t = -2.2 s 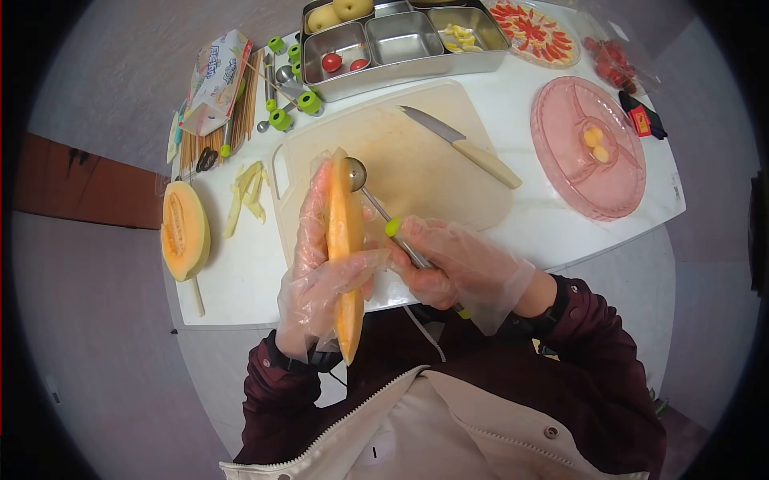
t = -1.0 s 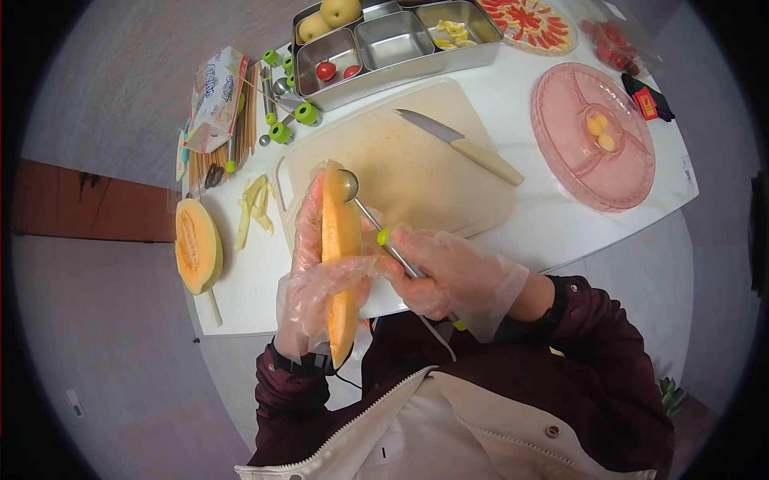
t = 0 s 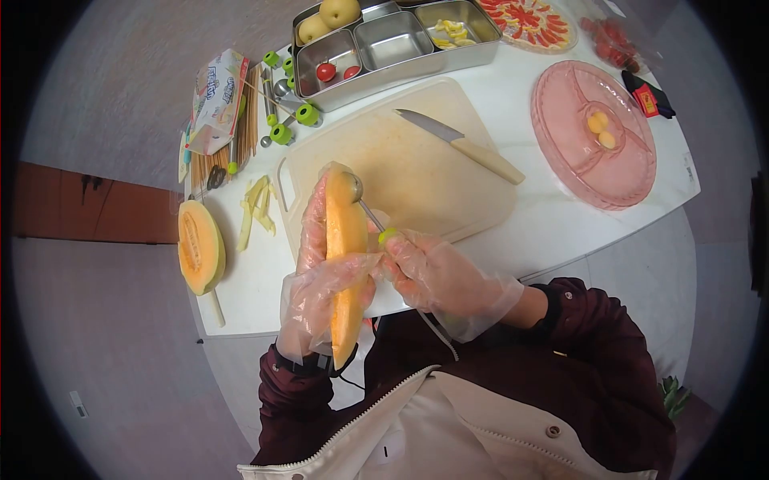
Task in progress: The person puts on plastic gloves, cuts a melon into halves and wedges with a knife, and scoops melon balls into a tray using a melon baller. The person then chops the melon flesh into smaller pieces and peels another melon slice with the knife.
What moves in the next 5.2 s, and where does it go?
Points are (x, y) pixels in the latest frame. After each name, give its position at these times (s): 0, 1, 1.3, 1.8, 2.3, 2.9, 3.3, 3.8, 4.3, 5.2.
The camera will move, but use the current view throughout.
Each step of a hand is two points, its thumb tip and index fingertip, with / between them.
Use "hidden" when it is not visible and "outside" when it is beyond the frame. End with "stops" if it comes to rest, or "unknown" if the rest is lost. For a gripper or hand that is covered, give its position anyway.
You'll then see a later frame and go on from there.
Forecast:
peeled melon slice: (346, 259) (342, 257) (346, 258) (303, 262) (296, 252) (321, 267) (335, 273) (338, 279) (338, 281) (332, 264)
steel melon baller with green trim: (390, 240) (404, 245) (438, 222) (631, 179) (640, 167) (477, 213) (434, 230) (427, 234) (428, 225) (428, 207)
melon ball: hidden (349, 185) (387, 152) (606, 120) (595, 123) stops
left hand: (363, 261)/(327, 182) (341, 259)/(334, 184) (330, 258)/(342, 189) (297, 253)/(318, 208) (284, 250)/(305, 205) (286, 234)/(339, 214) (291, 244)/(342, 217) (295, 250)/(344, 212) (310, 263)/(338, 208) (339, 314)/(334, 194)
right hand: (385, 236)/(376, 263) (412, 211)/(420, 278) (445, 200)/(450, 262) (636, 169)/(626, 179) (637, 175)/(640, 163) (498, 224)/(475, 174) (476, 231)/(420, 210) (470, 231)/(410, 214) (457, 239)/(408, 204) (455, 219)/(426, 188)

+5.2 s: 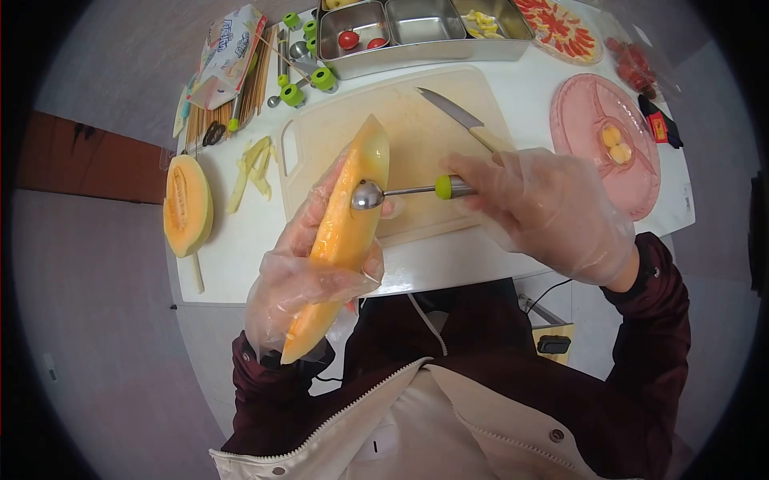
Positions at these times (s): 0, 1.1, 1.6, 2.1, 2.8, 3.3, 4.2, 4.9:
peeled melon slice: (345, 234) (332, 236) (330, 229) (336, 222) (330, 229) (289, 232) (286, 223) (284, 232)
steel melon baller with green trim: (453, 187) (416, 232) (402, 245) (401, 251) (450, 219) (630, 206) (648, 172) (661, 170)
melon ball: hidden hidden hidden hidden (402, 142) (627, 140) (633, 132) hidden
left hand: (350, 291)/(353, 159) (354, 268)/(329, 152) (358, 251)/(318, 148) (365, 252)/(314, 137) (315, 236)/(345, 173) (280, 233)/(301, 183) (275, 225)/(298, 184) (264, 214)/(293, 190)
right hand: (478, 204)/(456, 167) (422, 240)/(405, 252) (406, 240)/(401, 293) (421, 235)/(405, 304) (472, 206)/(447, 269) (646, 205)/(615, 218) (648, 177)/(639, 164) (654, 183)/(661, 159)

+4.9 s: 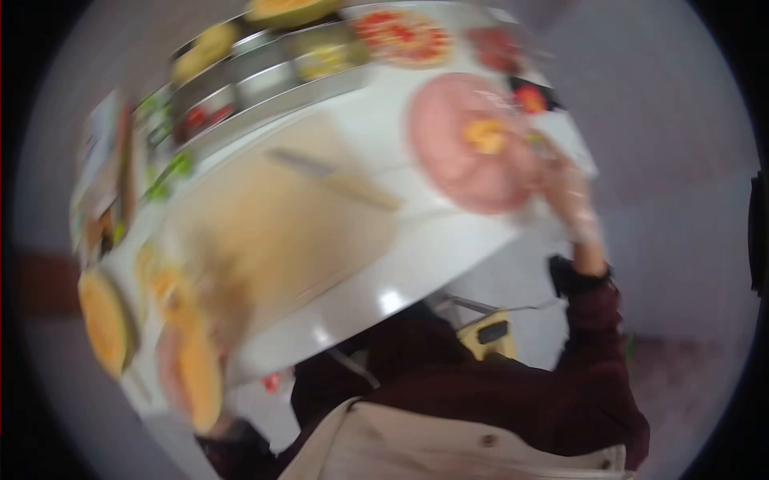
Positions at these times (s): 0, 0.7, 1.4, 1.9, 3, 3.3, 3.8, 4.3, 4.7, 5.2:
peeled melon slice: (186, 336) (222, 330) (224, 340) (216, 333) (208, 323) (202, 321) (202, 297) (198, 299) (194, 299) (187, 279)
steel melon baller with green trim: (537, 144) (309, 311) (307, 308) (284, 303) (276, 279) (285, 271) (296, 249) (295, 270) (286, 294) (263, 316)
left hand: (163, 327)/(181, 293) (179, 340)/(206, 303) (183, 343)/(216, 300) (172, 334)/(212, 301) (171, 318)/(194, 284) (170, 334)/(185, 280) (200, 357)/(202, 286) (196, 361)/(193, 285) (192, 362)/(196, 290) (196, 335)/(180, 273)
right hand: (532, 159)/(534, 133) (346, 303)/(278, 297) (352, 299)/(293, 300) (327, 292)/(261, 287) (316, 276)/(267, 257) (322, 273)/(278, 252) (333, 255)/(289, 232) (308, 286)/(296, 271) (296, 303)/(284, 310) (271, 319)/(274, 355)

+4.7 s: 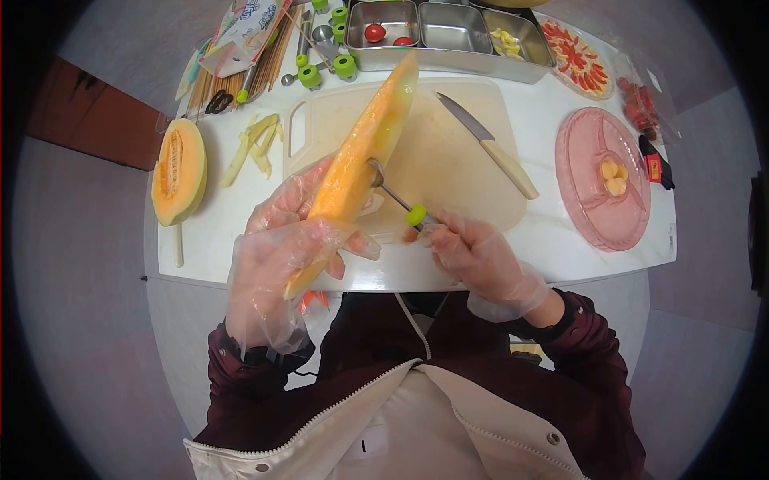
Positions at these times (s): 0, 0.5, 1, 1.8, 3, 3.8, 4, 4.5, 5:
peeled melon slice: (356, 170) (348, 151) (360, 154) (307, 154) (319, 166) (369, 171) (372, 174) (366, 170) (367, 166)
steel melon baller with green trim: (421, 220) (394, 227) (403, 229) (630, 246) (640, 205) (446, 234) (442, 230) (425, 216) (439, 204)
melon ball: hidden hidden (365, 157) (636, 197) hidden hidden hidden hidden hidden
left hand: (335, 223)/(342, 168) (337, 204)/(331, 146) (328, 200)/(356, 168) (289, 206)/(311, 170) (281, 193)/(307, 167) (304, 192)/(352, 176) (315, 201)/(358, 191) (324, 190)/(342, 178) (327, 189)/(356, 183)
right hand: (429, 231)/(407, 234) (405, 233)/(380, 270) (425, 227)/(387, 275) (633, 248)/(616, 251) (637, 228)/(639, 202) (503, 248)/(458, 228) (504, 244)/(453, 223) (486, 231)/(430, 201) (487, 210)/(457, 171)

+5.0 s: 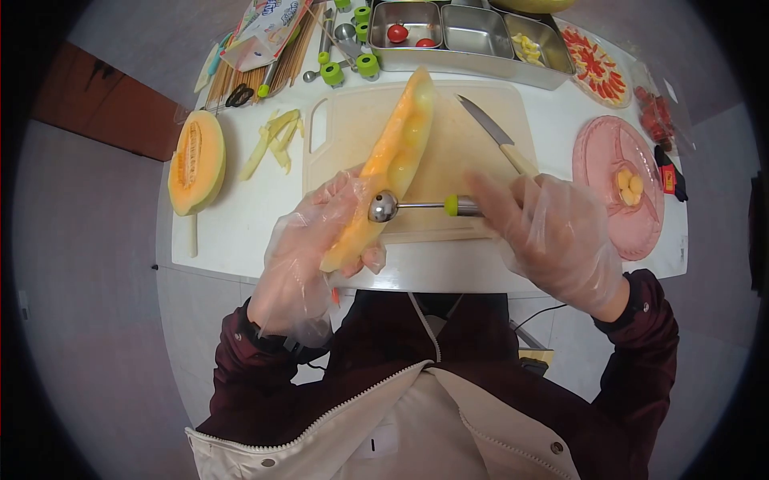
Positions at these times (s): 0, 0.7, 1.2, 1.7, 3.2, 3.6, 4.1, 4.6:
peeled melon slice: (390, 166) (393, 161) (381, 158) (372, 151) (353, 142) (311, 149) (311, 142) (356, 141)
steel melon baller with green trim: (459, 206) (450, 217) (427, 234) (412, 242) (409, 245) (602, 209) (651, 226) (532, 221)
melon ball: hidden hidden hidden hidden (360, 174) (609, 144) hidden hidden
left hand: (352, 186)/(379, 182) (355, 170)/(375, 169) (344, 163)/(364, 162) (346, 175)/(343, 147) (339, 184)/(364, 151) (316, 199)/(301, 157) (299, 204)/(310, 155) (315, 171)/(358, 147)
right hand: (506, 215)/(479, 175) (465, 231)/(476, 222) (438, 242)/(435, 253) (423, 248)/(417, 284) (437, 236)/(425, 303) (622, 221)/(589, 228) (647, 242)/(660, 220) (538, 241)/(533, 182)

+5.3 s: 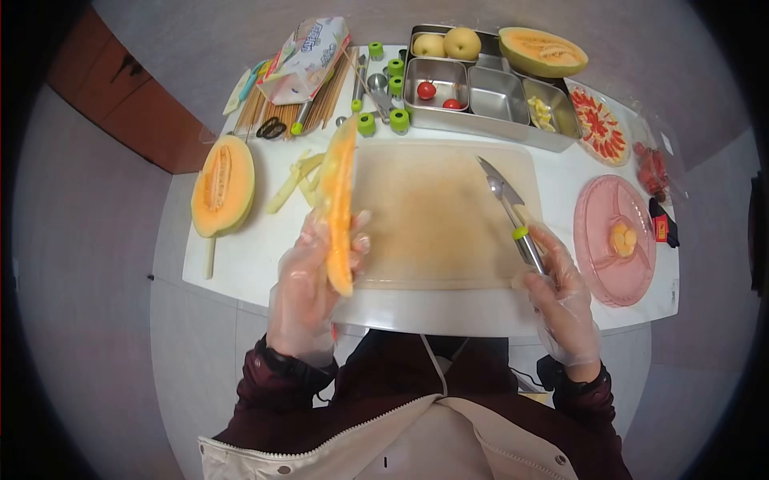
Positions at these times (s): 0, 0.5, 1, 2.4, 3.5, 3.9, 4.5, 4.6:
peeled melon slice: (338, 202) (276, 215) (236, 231) (252, 238) (421, 216) (405, 228) stops
steel melon baller with green trim: (523, 239) (482, 230) (358, 197) (329, 112) stops
knife with cream handle: (518, 204) (518, 204) (518, 204) hidden (531, 237) (528, 251) (472, 268) (465, 271)
left hand: (322, 225)/(341, 201) (266, 248)/(264, 212) (223, 271)/(237, 238) (236, 277)/(248, 243) (381, 241)/(382, 191) (349, 271)/(340, 217) (371, 261)/(358, 230) (365, 266)/(352, 235)
right hand: (530, 277)/(536, 227) (479, 273)/(482, 226) (347, 218)/(353, 197) (305, 112)/(304, 97) (542, 262)/(547, 234) (531, 273)/(533, 245) (487, 296)/(478, 255) (483, 296)/(468, 259)

